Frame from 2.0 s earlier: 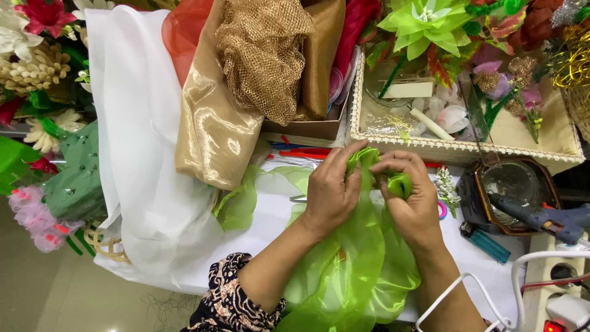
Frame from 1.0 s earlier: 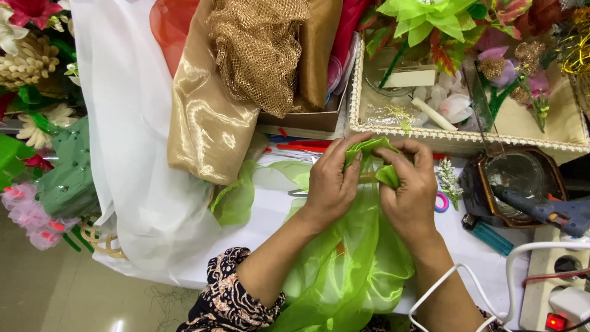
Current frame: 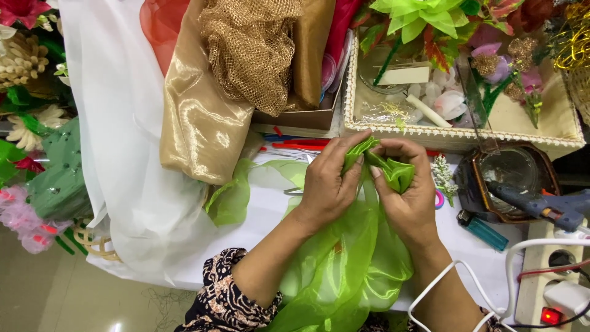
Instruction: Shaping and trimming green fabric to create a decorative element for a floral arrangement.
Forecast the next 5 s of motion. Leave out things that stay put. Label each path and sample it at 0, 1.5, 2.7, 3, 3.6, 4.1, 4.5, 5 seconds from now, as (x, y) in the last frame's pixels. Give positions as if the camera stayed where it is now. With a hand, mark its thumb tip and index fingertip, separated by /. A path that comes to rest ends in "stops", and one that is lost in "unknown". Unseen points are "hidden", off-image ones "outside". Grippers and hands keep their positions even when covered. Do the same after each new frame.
left hand: (359, 157)/(370, 128) (369, 172)/(373, 131) (360, 171)/(374, 135) (360, 168)/(378, 135) (355, 178)/(374, 135) (370, 173)/(381, 142) (376, 169)/(377, 142) (360, 152)/(371, 141)
right hand: (375, 167)/(388, 140) (375, 170)/(370, 143) (369, 162)/(378, 139) (375, 162)/(381, 144) (377, 160)/(376, 154) (375, 165)/(373, 157) (376, 164)/(370, 155) (366, 164)/(366, 144)

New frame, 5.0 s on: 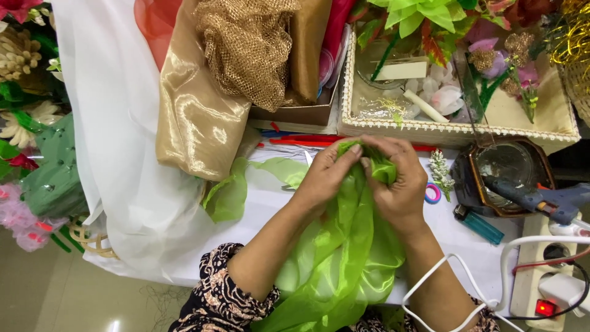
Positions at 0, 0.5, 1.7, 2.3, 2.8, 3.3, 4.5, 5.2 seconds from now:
sheer green fabric: (347, 244) (355, 233) (350, 240) (355, 244) (355, 244) (355, 244) (360, 233) (353, 232)
left hand: (359, 146)/(370, 136) (357, 145)/(367, 133) (342, 150)/(355, 135) (348, 164)/(361, 133) (352, 162)/(365, 138) (359, 156)/(369, 145) (354, 147)/(366, 138) (346, 142)/(355, 137)
right hand: (365, 158)/(365, 138) (393, 149)/(402, 128) (381, 160)/(363, 158) (369, 162)/(381, 141) (374, 157)/(385, 131) (377, 161)/(387, 127) (386, 152)/(401, 123) (385, 152)/(403, 144)

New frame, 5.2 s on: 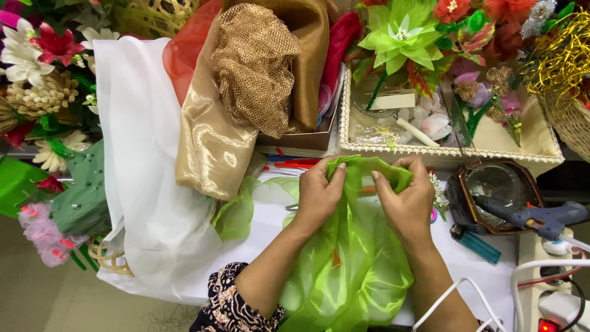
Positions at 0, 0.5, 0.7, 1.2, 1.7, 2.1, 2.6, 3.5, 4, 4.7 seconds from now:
left hand: (343, 165)/(351, 160) (345, 171)/(350, 163) (346, 171)/(353, 162) (362, 172)/(362, 162) (350, 164)/(354, 162) (354, 170)/(359, 166) (342, 164)/(347, 162) (338, 161)/(345, 160) stops
right hand: (379, 174)/(395, 167) (362, 183)/(363, 168) (361, 184)/(359, 164) (361, 187)/(361, 161) (379, 181)/(387, 146) (376, 181)/(389, 150) (398, 172)/(400, 148) (407, 159)/(406, 152) (406, 157)/(410, 158) (399, 170)/(397, 142)

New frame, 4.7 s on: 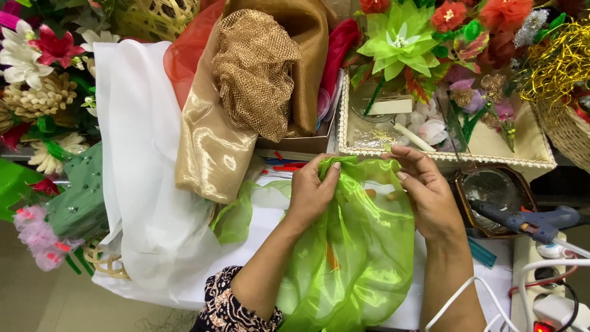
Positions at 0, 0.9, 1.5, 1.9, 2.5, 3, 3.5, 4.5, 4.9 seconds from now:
left hand: (334, 167)/(343, 167) (338, 167)/(344, 165) (343, 167)/(347, 166) (350, 172)/(356, 168) (333, 164)/(341, 165) (348, 180)/(355, 178) (343, 169)/(349, 169) (349, 176)/(357, 177) (346, 174)/(351, 176)
right hand: (398, 175)/(395, 147) (410, 170)/(408, 159) (398, 171)/(396, 163) (397, 181)/(402, 174) (371, 194)/(342, 191) (390, 184)/(395, 168) (385, 186)/(392, 156) (379, 177)/(402, 161) (368, 182)/(386, 174)

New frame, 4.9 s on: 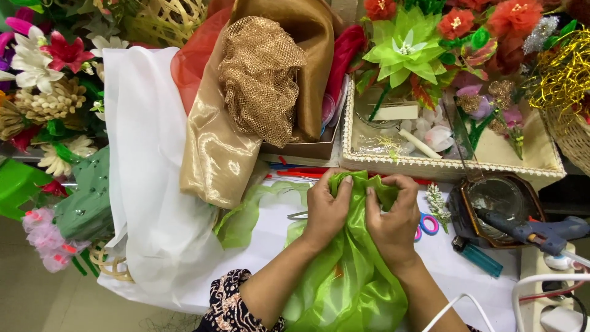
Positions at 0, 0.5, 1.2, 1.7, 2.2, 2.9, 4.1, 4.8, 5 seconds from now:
sheer green fabric: (350, 260) (352, 259) (354, 251) (356, 255) (352, 256) (347, 251) (344, 259) (332, 260) (331, 256)
blue-handled scissors: (423, 220) (423, 220) (423, 220) (423, 220) (423, 220) (423, 220) hidden (405, 221) (403, 226)
left hand: (350, 180)/(355, 182) (354, 176)/(362, 176) (352, 174)/(352, 169) (356, 183)/(360, 177) (354, 180)/(358, 176) (341, 170)/(343, 169) (338, 171)/(341, 167) (322, 171)/(325, 168) (319, 168)/(319, 165)
right hand: (372, 189)/(390, 180) (373, 186)/(363, 183) (378, 182)/(394, 157) (388, 183)/(389, 168) (386, 180)/(388, 164) (401, 171)/(400, 167) (388, 181)/(392, 163) (412, 234)/(423, 216) (413, 236)/(425, 220)

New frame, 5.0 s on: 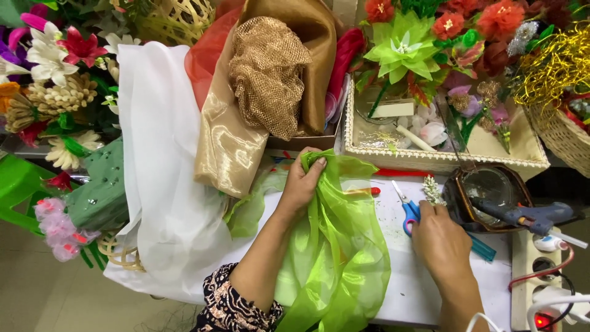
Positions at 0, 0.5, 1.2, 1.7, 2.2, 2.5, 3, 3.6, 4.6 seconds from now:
sheer green fabric: (336, 243) (336, 241) (340, 240) (335, 242) (329, 233) (328, 234) (333, 236) (334, 236) (352, 253)
blue-handled scissors: (407, 207) (408, 181) (380, 164) (392, 162) (388, 172) (383, 171) (385, 169) (384, 171) (375, 187)
left hand: (324, 160)/(324, 157) (321, 158)/(323, 156) (328, 164)/(330, 161) (322, 163)/(322, 165) (313, 158)/(313, 159) (310, 158)/(311, 159) (314, 161)/(316, 162) (313, 159)/(311, 159) (356, 191)/(360, 186)
right hand: (412, 225)/(423, 210) (403, 194)/(412, 173) (375, 179)/(386, 150) (385, 178)/(392, 149) (396, 190)/(401, 155) (392, 190)/(397, 155) (392, 187)/(399, 153) (394, 187)/(394, 157) (364, 195)/(378, 168)

